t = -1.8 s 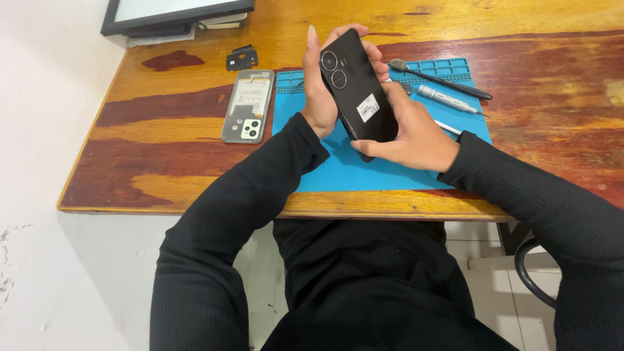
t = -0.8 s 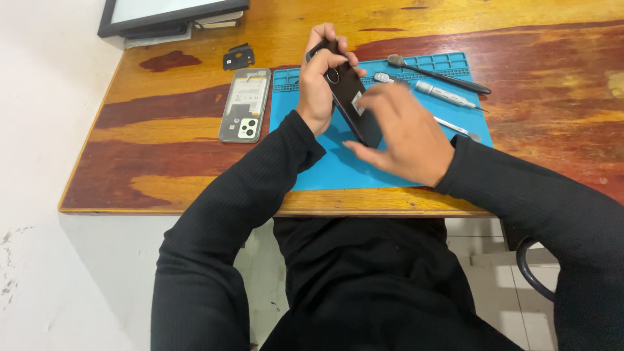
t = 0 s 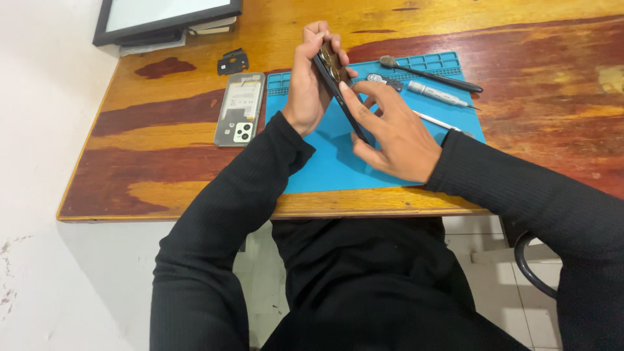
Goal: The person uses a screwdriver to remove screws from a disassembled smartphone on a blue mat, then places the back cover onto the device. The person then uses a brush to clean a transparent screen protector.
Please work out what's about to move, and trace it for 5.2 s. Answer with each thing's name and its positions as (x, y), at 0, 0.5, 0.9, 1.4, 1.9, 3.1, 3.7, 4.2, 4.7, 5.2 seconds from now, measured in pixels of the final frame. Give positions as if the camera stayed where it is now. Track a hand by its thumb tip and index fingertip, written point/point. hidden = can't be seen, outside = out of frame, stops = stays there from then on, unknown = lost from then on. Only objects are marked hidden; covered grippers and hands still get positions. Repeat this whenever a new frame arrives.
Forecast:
black smartphone with white sticker: (343, 92) (345, 88) (348, 84) (350, 84) (362, 83) (344, 75) (354, 71) (354, 89) (293, 40) (178, 80)
left hand: (316, 37)/(328, 39) (326, 45)/(327, 35) (317, 45)/(323, 42) (320, 28)/(336, 43) (328, 35)/(336, 44) (328, 32)/(311, 49) (334, 34)/(317, 17) (358, 120)/(386, 45) (302, 66)/(298, 8) (208, 72)/(148, 79)
right hand: (355, 138)/(340, 87) (367, 127)/(341, 77) (362, 135)/(335, 81) (369, 132)/(333, 99) (387, 68)/(387, 67) (382, 81)/(376, 96) (375, 91)/(375, 119) (391, 88)/(392, 110) (403, 59)/(389, 84) (375, 88)/(375, 107)

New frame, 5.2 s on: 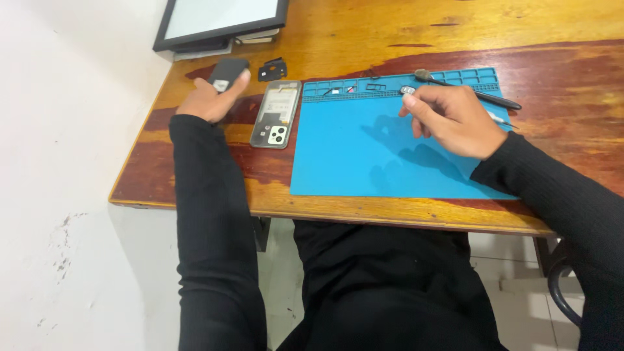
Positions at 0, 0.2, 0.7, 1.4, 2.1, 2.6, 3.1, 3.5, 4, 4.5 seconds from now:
black smartphone with white sticker: (221, 84) (226, 92) (240, 97) (250, 107) (241, 112) stops
transparent phone back cover: (277, 114) (277, 114) (277, 114) (277, 114) (280, 121) (294, 118) (296, 127) (300, 123) (259, 98) (292, 81)
pale square camera lens cover: (278, 136) (278, 136) (278, 136) (278, 136) (278, 136) (292, 148) (293, 147) (290, 147) (292, 147) (350, 108)
left hand: (248, 78)/(194, 82) (237, 84)/(205, 89) (252, 91)/(220, 94) (266, 99)/(230, 97) (310, 88)/(286, 86) (330, 79)/(301, 79) (318, 70)/(309, 83) (322, 65)/(319, 72) (267, 27)/(271, 48) (300, 13)/(303, 45)
right hand: (408, 100)/(406, 119) (406, 103)/(405, 121) (396, 115)/(395, 130) (399, 118)/(400, 130) (407, 114)/(418, 129) (406, 118)/(414, 132) (408, 120)/(415, 129) (404, 124)/(410, 130) (304, 153)/(314, 131) (361, 111)/(360, 110)

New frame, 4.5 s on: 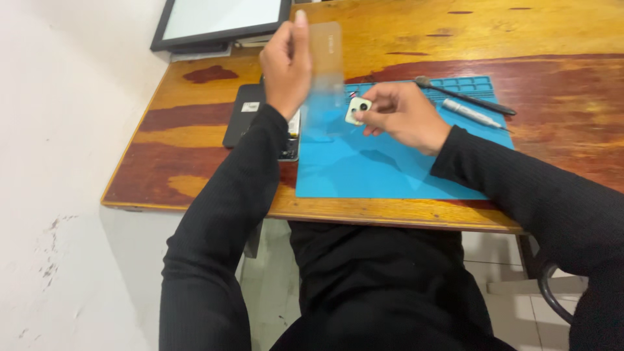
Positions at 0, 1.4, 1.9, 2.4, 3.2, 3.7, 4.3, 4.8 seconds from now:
transparent phone back cover: (322, 76) (344, 85) (363, 59) (375, 47) (373, 46) (373, 45) (393, 53) (406, 67)
pale square camera lens cover: (358, 110) (338, 162) (390, 119) (391, 97) (385, 96) (384, 95) (383, 106) (371, 99)
left hand: (303, 19)/(303, 50) (339, 39)/(331, 48) (354, 73)/(358, 70) (363, 73)/(368, 79) (367, 73)/(367, 80) (366, 72)/(368, 80) (376, 88)/(375, 86) (368, 95)/(363, 95)
right hand: (359, 116)/(357, 115) (338, 175)/(344, 165) (399, 117)/(397, 113) (399, 93)/(397, 95) (390, 106)/(389, 95) (390, 105)/(389, 96) (391, 104)/(389, 106) (432, 93)/(435, 82)

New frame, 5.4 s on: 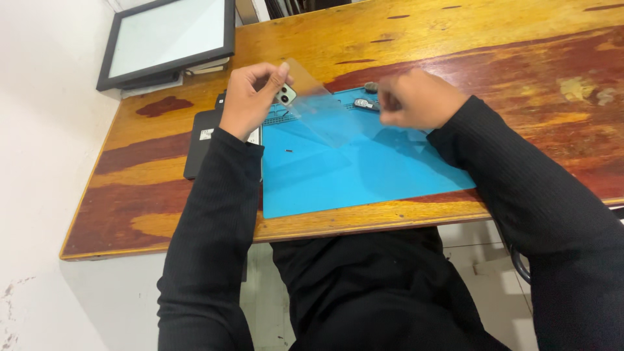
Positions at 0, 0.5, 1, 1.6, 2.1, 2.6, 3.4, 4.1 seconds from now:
transparent phone back cover: (314, 103) (320, 124) (290, 156) (299, 172) (294, 170) stops
pale square camera lens cover: (286, 96) (297, 100) (302, 115) (324, 140) (320, 138) (321, 139) stops
flat metal pry tool: (386, 112) (368, 95) (362, 108) (374, 89) (377, 88) (372, 93) stops
left hand: (286, 70)/(289, 86) (304, 74)/(310, 88) (283, 66)/(294, 101) (314, 87)/(321, 125) (297, 81)/(322, 120) (306, 85)/(325, 122) (306, 87)/(323, 124) (307, 84)/(328, 125)
right hand: (384, 117)/(389, 107) (363, 103)/(365, 91) (355, 114)/(347, 111) (354, 98)/(346, 95) (355, 94)/(348, 94) (349, 102)/(339, 99) stops

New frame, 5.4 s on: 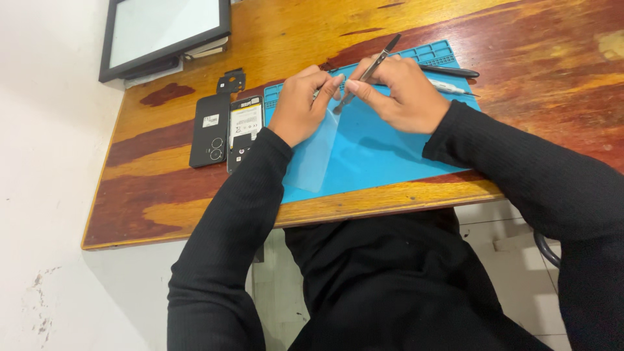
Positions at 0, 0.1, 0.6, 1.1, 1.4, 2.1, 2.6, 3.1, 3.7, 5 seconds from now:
transparent phone back cover: (314, 146) (315, 146) (314, 151) (311, 159) (308, 161) (308, 161) (309, 162) (310, 162) (314, 165) (324, 170)
pale square camera lens cover: (316, 95) (316, 97) (316, 107) (316, 117) (316, 122) (315, 125) (316, 125) (316, 125) (312, 127) hidden
flat metal pry tool: (368, 73) (373, 64) (361, 83) (369, 79) (364, 86) (364, 77) (364, 84) (361, 90) (358, 93) (375, 68)
left hand: (341, 80)/(336, 94) (340, 80)/(337, 94) (340, 92)/(337, 104) (338, 116)/(336, 112) (333, 142)/(341, 118) (326, 157)/(338, 127) (328, 155)/(337, 122) (331, 157)/(337, 121) (332, 157)/(322, 118) (336, 131)/(324, 124)
right hand: (350, 87)/(351, 90) (356, 75)/(357, 78) (348, 97)/(349, 98) (356, 95)/(360, 100) (352, 99)/(352, 103) (348, 97)/(352, 103) (350, 96)/(354, 101) (345, 103)/(348, 106) (347, 107)/(352, 112) (357, 82)/(360, 89)

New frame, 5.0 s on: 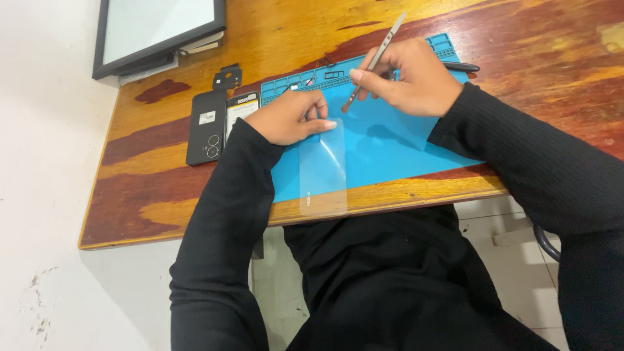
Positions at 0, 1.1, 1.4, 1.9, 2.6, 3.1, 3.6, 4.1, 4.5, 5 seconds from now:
transparent phone back cover: (323, 167) (321, 164) (321, 164) (322, 164) (322, 165) (323, 164) (319, 163) (325, 164) (332, 162) (337, 162)
flat metal pry tool: (373, 62) (359, 82) (358, 82) (360, 80) (361, 82) (358, 86) (349, 99) (354, 131) (355, 128) (363, 131)
left hand: (335, 127)/(322, 120) (334, 152)/(320, 121) (335, 153)/(320, 121) (336, 152)/(320, 122) (337, 152)/(322, 121) (336, 152)/(321, 121) (333, 152)/(318, 121) (338, 152)/(326, 119) (345, 148)/(333, 114) (350, 147)/(336, 112)
right hand: (356, 77)/(358, 84) (346, 96)/(349, 101) (347, 98)/(348, 102) (345, 94)/(349, 101) (346, 94)/(351, 98) (346, 98)/(351, 102) (337, 112)/(344, 113) (350, 139)/(347, 135) (358, 138)/(349, 129) (360, 136)/(356, 132)

